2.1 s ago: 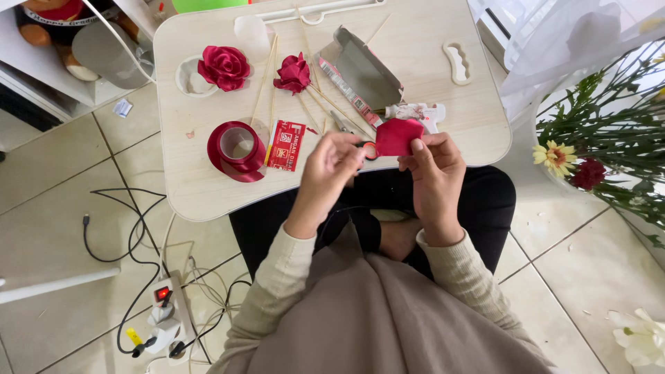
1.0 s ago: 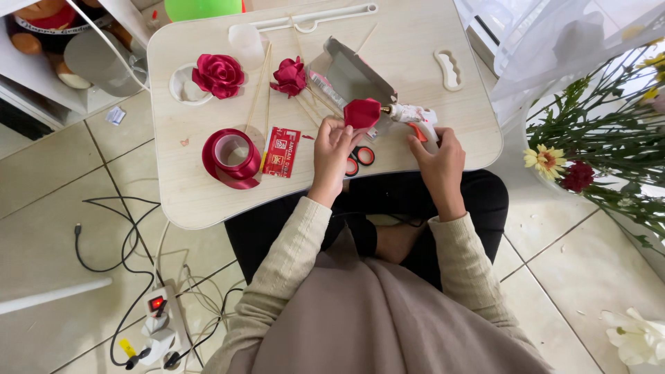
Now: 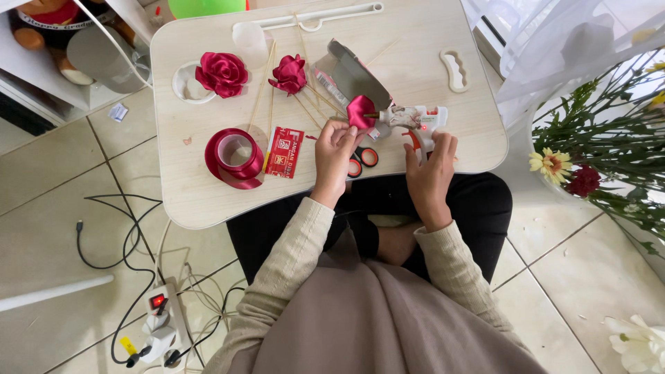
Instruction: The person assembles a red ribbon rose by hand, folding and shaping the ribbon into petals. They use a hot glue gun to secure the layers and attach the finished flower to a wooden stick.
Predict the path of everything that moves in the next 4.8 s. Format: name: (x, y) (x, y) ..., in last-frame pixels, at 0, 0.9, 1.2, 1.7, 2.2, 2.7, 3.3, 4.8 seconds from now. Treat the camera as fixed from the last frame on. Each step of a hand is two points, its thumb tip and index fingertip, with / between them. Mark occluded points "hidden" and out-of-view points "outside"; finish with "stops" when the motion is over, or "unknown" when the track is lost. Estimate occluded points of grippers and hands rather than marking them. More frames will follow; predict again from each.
red ribbon petal: (361, 112) (359, 112) (335, 101) (375, 127) (400, 137) (398, 143) (396, 138) (396, 153)
left hand: (356, 125)/(355, 125) (353, 127)/(350, 126) (331, 121)/(330, 120) (357, 152)/(354, 147) (378, 157)/(371, 155) (377, 156)/(370, 158) (383, 157)/(381, 153) (386, 161)/(384, 144)
right hand: (408, 144)/(432, 136) (406, 145)/(435, 137) (407, 141)/(434, 135) (424, 137)/(423, 119) (419, 148)/(416, 148) (420, 146)/(421, 149) (403, 154)/(399, 155) (396, 165)/(395, 157)

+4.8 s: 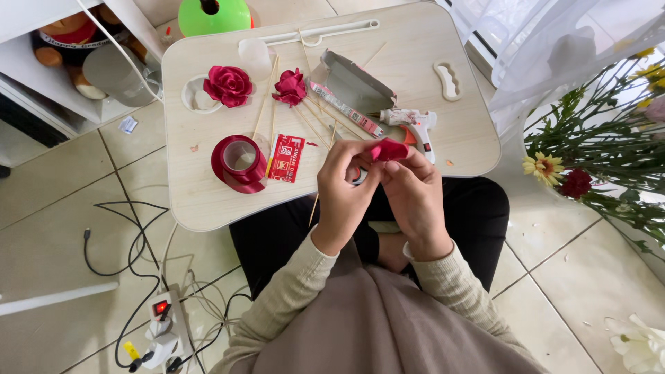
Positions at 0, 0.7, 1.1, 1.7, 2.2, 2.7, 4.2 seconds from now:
red ribbon petal: (389, 151) (387, 138) (389, 143) (389, 141) (388, 143) (391, 142) (403, 176)
left hand: (380, 159)/(376, 142) (358, 170)/(361, 134) (369, 152)/(357, 132) (382, 164)/(367, 133) (387, 163)/(385, 145) (391, 168)/(385, 151) (388, 181)/(377, 166)
right hand: (389, 163)/(388, 155) (401, 158)/(404, 162) (399, 161)/(406, 170) (388, 159)/(394, 161) (396, 158)/(395, 164) (398, 159)/(396, 159) (412, 186)/(412, 152)

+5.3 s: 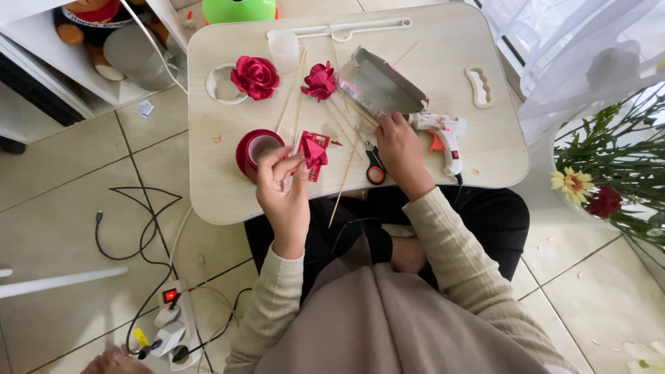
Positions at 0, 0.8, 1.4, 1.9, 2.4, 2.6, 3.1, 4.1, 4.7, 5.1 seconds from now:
red ribbon petal: (314, 152) (405, 177) (421, 208) (415, 224) (417, 223) (421, 222) (479, 207) (466, 206) (468, 217) (471, 229)
red ribbon rose on a wooden stick: (320, 81) (440, 82) (454, 140) (457, 151) (454, 151) (465, 154) (452, 121) (446, 175) (444, 181) (447, 194)
left hand: (304, 160)/(289, 147) (398, 171)/(388, 155) (419, 196)/(406, 188) (409, 204)/(392, 198) (411, 202)/(395, 198) (415, 203)/(403, 200) (406, 187)/(378, 166) (419, 183)/(423, 176) (416, 200)/(418, 178) (419, 195)/(431, 201)
right hand: (379, 127)/(384, 129) (391, 161)/(394, 159) (388, 199)/(403, 165) (452, 206)/(433, 208) (423, 221)/(428, 209) (429, 221)/(433, 212) (477, 208)/(473, 218) (456, 189)/(455, 205) (455, 202)/(457, 216) (451, 208)/(458, 229)

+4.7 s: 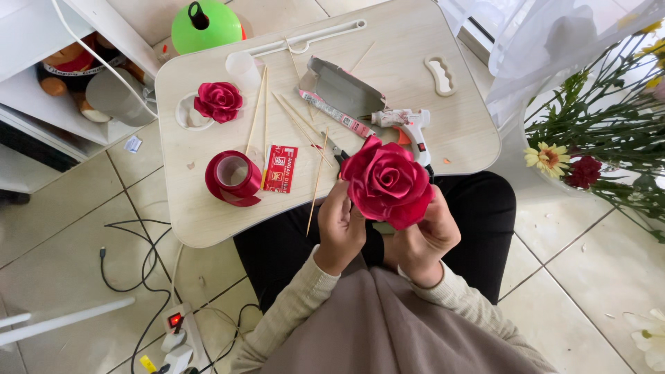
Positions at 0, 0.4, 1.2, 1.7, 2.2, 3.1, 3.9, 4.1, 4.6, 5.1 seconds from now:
red ribbon petal: (409, 213) (410, 224) (416, 237) (423, 227) (424, 209) (418, 210) (403, 189) (414, 205) (413, 217) (406, 204)
red ribbon rose on a wooden stick: (387, 180) (386, 193) (389, 204) (389, 199) (387, 187) (381, 189) (321, 167) (335, 164) (364, 180) (356, 167)
left hand: (363, 202)/(361, 180) (359, 198)/(371, 202) (384, 208)/(371, 213) (380, 208)/(375, 213) (365, 203)/(378, 207) (359, 204)/(371, 209) (329, 204)/(302, 211) (337, 200)/(344, 209) (366, 205)/(363, 194) (363, 206)/(363, 206)
right hand: (395, 199)/(399, 213) (389, 207)/(398, 226) (391, 218)/(401, 230) (391, 209)/(399, 213) (395, 199)/(402, 200) (397, 204)/(402, 210) (401, 204)/(417, 191) (405, 209)/(415, 199) (397, 209)/(404, 208) (399, 206)/(403, 211)

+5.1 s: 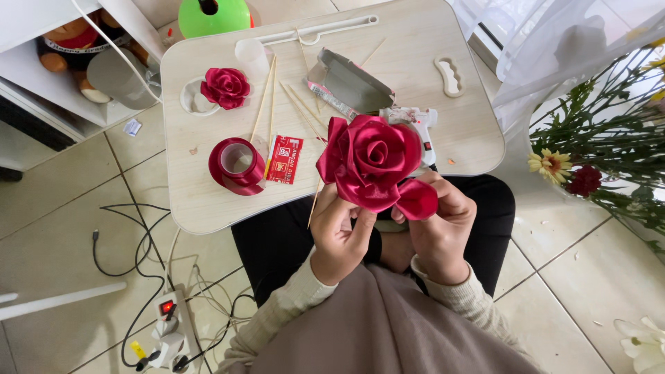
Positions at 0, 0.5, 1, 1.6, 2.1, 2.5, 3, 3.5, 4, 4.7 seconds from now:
red ribbon petal: (417, 199) (407, 183) (379, 156) (359, 132) (358, 123) (357, 124) (356, 122) (357, 122) (356, 122) (357, 133)
white hot glue gun: (418, 119) (418, 119) (418, 119) (415, 119) (417, 118) (416, 127) (410, 128) (411, 127) (410, 128) (409, 134)
red ribbon rose on a wooden stick: (370, 159) (358, 130) (347, 105) (327, 94) stops
left hand: (375, 199)/(375, 199) (375, 185)/(377, 178) (357, 162)/(356, 161) (339, 136)/(343, 134) stops
right hand: (410, 201)/(413, 206) (406, 190)/(407, 195) (405, 164)/(413, 143) (399, 142)/(430, 133) (413, 141)/(432, 134) (406, 153)/(434, 141) (403, 153)/(422, 143) (404, 151)/(422, 143) (404, 153)/(421, 144) (408, 159)/(424, 149)

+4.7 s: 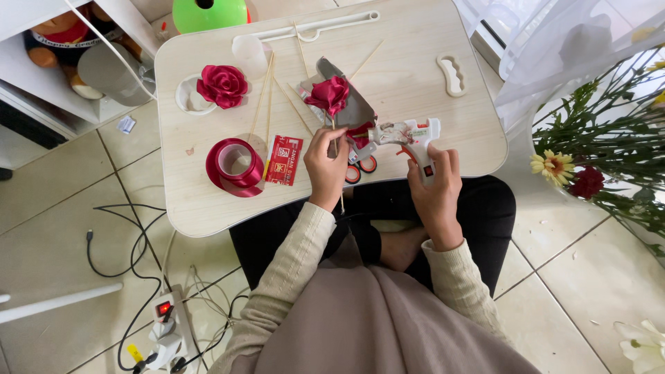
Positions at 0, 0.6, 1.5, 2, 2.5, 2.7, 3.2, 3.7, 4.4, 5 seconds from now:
red ribbon petal: (359, 134) (360, 132) (359, 134) (362, 129) (357, 126) (346, 116) (357, 125) (408, 176) (451, 163) (444, 179)
white hot glue gun: (414, 135) (415, 132) (413, 134) (419, 132) (419, 134) (424, 133) (422, 129) (440, 135) stops
red ribbon rose on a wooden stick: (328, 95) (330, 94) (330, 95) (329, 95) (322, 92) (310, 91) (313, 87) (395, 111) (398, 114) (391, 126)
left hand: (344, 134)/(347, 131) (345, 136)/(348, 132) (345, 134)/(350, 131) (345, 135)/(347, 133) (338, 134)/(341, 130) (329, 132)/(331, 126) (338, 140)/(338, 136) (388, 179)/(387, 175) (383, 172)/(382, 165) (382, 174)/(386, 165)
right hand: (411, 161)/(429, 151) (412, 159)/(429, 148) (413, 160)/(429, 150) (414, 157)/(433, 150) (407, 157)/(433, 147) (415, 154)/(438, 147) (403, 154)/(440, 141) (416, 180)/(424, 154) (444, 171)/(449, 179) (440, 182)/(447, 199)

